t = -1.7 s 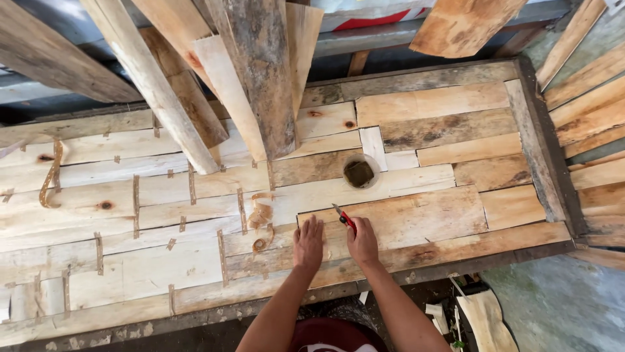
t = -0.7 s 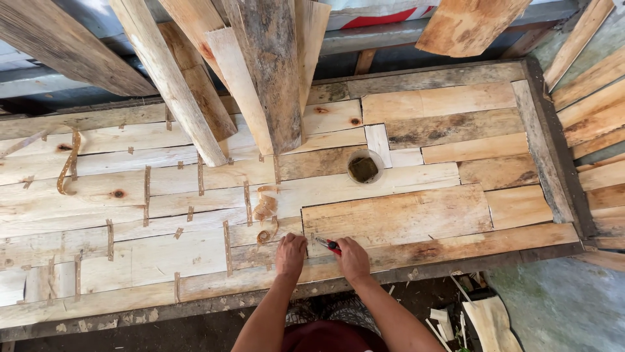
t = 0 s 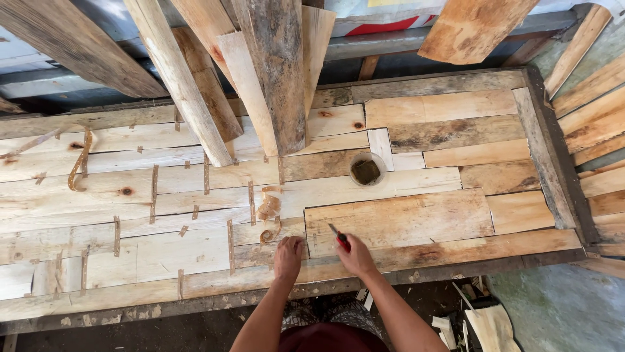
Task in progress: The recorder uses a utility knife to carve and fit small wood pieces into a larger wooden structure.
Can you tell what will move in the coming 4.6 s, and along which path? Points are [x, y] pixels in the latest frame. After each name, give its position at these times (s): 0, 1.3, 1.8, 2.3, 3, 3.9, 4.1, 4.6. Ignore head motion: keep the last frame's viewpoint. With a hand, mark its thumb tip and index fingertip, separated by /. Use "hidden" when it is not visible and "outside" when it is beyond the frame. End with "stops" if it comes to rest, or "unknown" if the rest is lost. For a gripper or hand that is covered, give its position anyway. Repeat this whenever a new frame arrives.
brown paper tape strip: hidden [331, 223] [364, 213] [383, 215] [369, 188] [353, 183] stops
plastic cup with dark sponge: [366, 171] [366, 171] [366, 171] [366, 171] [366, 171] [356, 177] stops
left hand: [301, 243]/[300, 240] [324, 229]/[323, 233] [357, 214]/[356, 224] [378, 209]/[385, 222] [360, 197]/[363, 202] [346, 186]/[343, 198] [349, 186]/[344, 199] [350, 189]/[345, 203]
right hand: [337, 247]/[339, 240] [348, 212]/[341, 210] [372, 213]/[365, 206] [388, 204]/[381, 201] [379, 179]/[376, 179] [354, 178]/[372, 172] stops

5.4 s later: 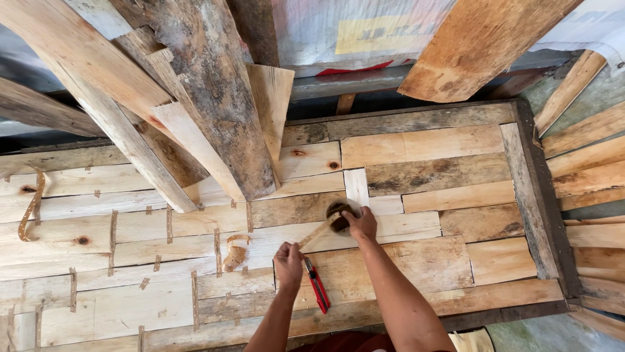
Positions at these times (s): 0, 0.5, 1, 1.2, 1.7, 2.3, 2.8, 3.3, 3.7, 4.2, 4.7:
brown paper tape strip: [316, 232] [312, 236] [319, 223] [321, 220] [329, 212] [349, 187] [344, 171] [335, 164] [334, 161] [331, 156] [329, 154]
plastic cup with dark sponge: [342, 216] [317, 226] stops
left hand: [295, 243]/[298, 254] [306, 230]/[309, 238] [311, 225]/[313, 235] [312, 226]/[314, 236] [314, 227]/[316, 237] [339, 206]/[339, 208] [343, 193]/[341, 196] [330, 172]/[324, 174] [323, 163]/[319, 143] [320, 165]/[319, 146] [320, 167]/[319, 146]
right hand: [343, 211]/[356, 211] [325, 217]/[333, 216] [325, 227]/[328, 206] [330, 212]/[332, 205] [346, 192]/[347, 187] [355, 157]/[354, 158] [344, 149]/[346, 148] [336, 144]/[339, 143] [331, 138]/[334, 137] [329, 134]/[330, 134] [326, 130]/[325, 128]

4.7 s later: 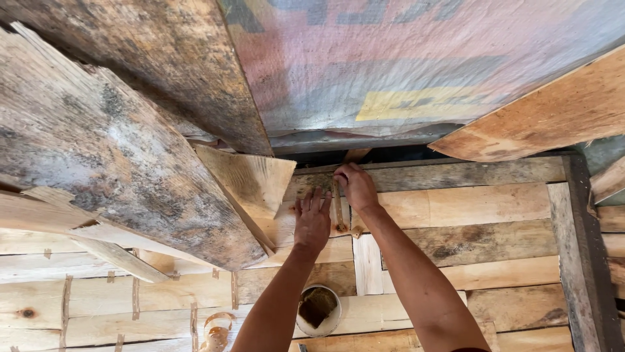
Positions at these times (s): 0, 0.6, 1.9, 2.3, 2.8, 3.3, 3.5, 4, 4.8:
left hand: [325, 219]/[327, 192] [326, 216]/[327, 191] [326, 215]/[326, 191] [329, 212]/[327, 192] [327, 212]/[327, 192] [339, 216]/[331, 220] [339, 216]/[332, 220] [337, 219]/[326, 214] [325, 217]/[323, 192]
right hand: [337, 177]/[337, 174] [336, 176]/[337, 174] [350, 194]/[336, 174] [350, 194]/[337, 174] [353, 193]/[335, 171] [353, 191]/[338, 170] [354, 192]/[338, 171] [359, 196]/[334, 178] [364, 198]/[338, 178]

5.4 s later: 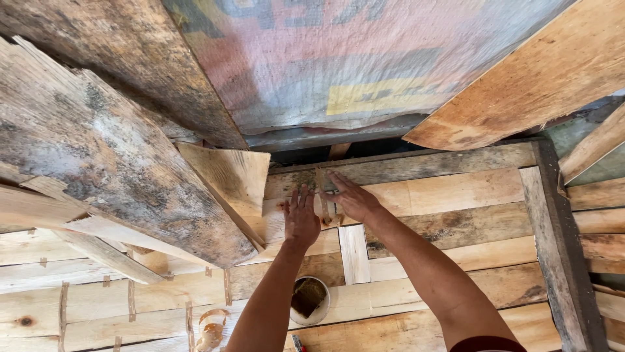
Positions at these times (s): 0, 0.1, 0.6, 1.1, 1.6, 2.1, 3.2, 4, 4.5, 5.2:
left hand: [311, 216]/[310, 190] [311, 216]/[310, 190] [311, 218]/[310, 190] [313, 217]/[312, 192] [330, 214]/[317, 226] [332, 220]/[328, 226] [314, 209]/[313, 212] [311, 210]/[309, 206] stops
right hand: [352, 197]/[318, 193] [349, 197]/[319, 199] [340, 190]/[327, 187] [326, 198]/[331, 187] [323, 198]/[330, 185] [321, 200]/[329, 187] [326, 193]/[328, 185] [323, 198]/[328, 190] [316, 188]/[329, 172] [317, 195]/[316, 167]

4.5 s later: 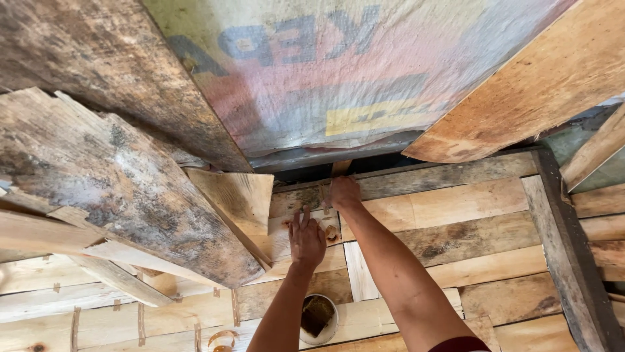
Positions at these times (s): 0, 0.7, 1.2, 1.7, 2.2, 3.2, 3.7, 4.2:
right hand: [322, 207]/[334, 190] [324, 214]/[321, 185] [334, 210]/[328, 185] [342, 204]/[326, 183] [340, 210]/[321, 191] [348, 214]/[334, 191] [351, 212]/[362, 195] [352, 214]/[362, 198]

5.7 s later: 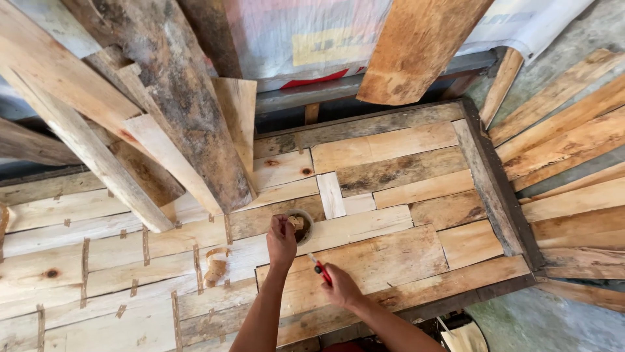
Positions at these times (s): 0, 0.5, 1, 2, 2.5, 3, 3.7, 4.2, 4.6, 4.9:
red utility knife: [322, 271] [386, 203] [404, 155] [407, 149] [410, 150] [411, 150] [414, 151] [396, 151] [350, 160] [348, 160]
brown paper tape strip: [296, 223] [328, 201] hidden hidden hidden hidden [336, 190] stops
long light tan veneer plank: [385, 146] [385, 146] [375, 145] [372, 146] [372, 148] [374, 147] [378, 147] [381, 145] stops
left hand: [288, 221]/[288, 219] [325, 192]/[325, 191] [334, 179]/[334, 179] [337, 178]/[335, 178] [327, 177]/[323, 173] [329, 180]/[328, 176] [323, 172]/[317, 164] [323, 171]/[316, 159] [323, 174]/[318, 163] [324, 174]/[319, 167]
right hand: [322, 281]/[325, 277] [383, 206]/[390, 188] [406, 168]/[409, 148] [409, 162]/[410, 141] [411, 165]/[413, 143] [410, 165]/[415, 144] [415, 167]/[418, 145] [398, 161]/[399, 141] [358, 173]/[352, 152] [356, 174]/[350, 153]

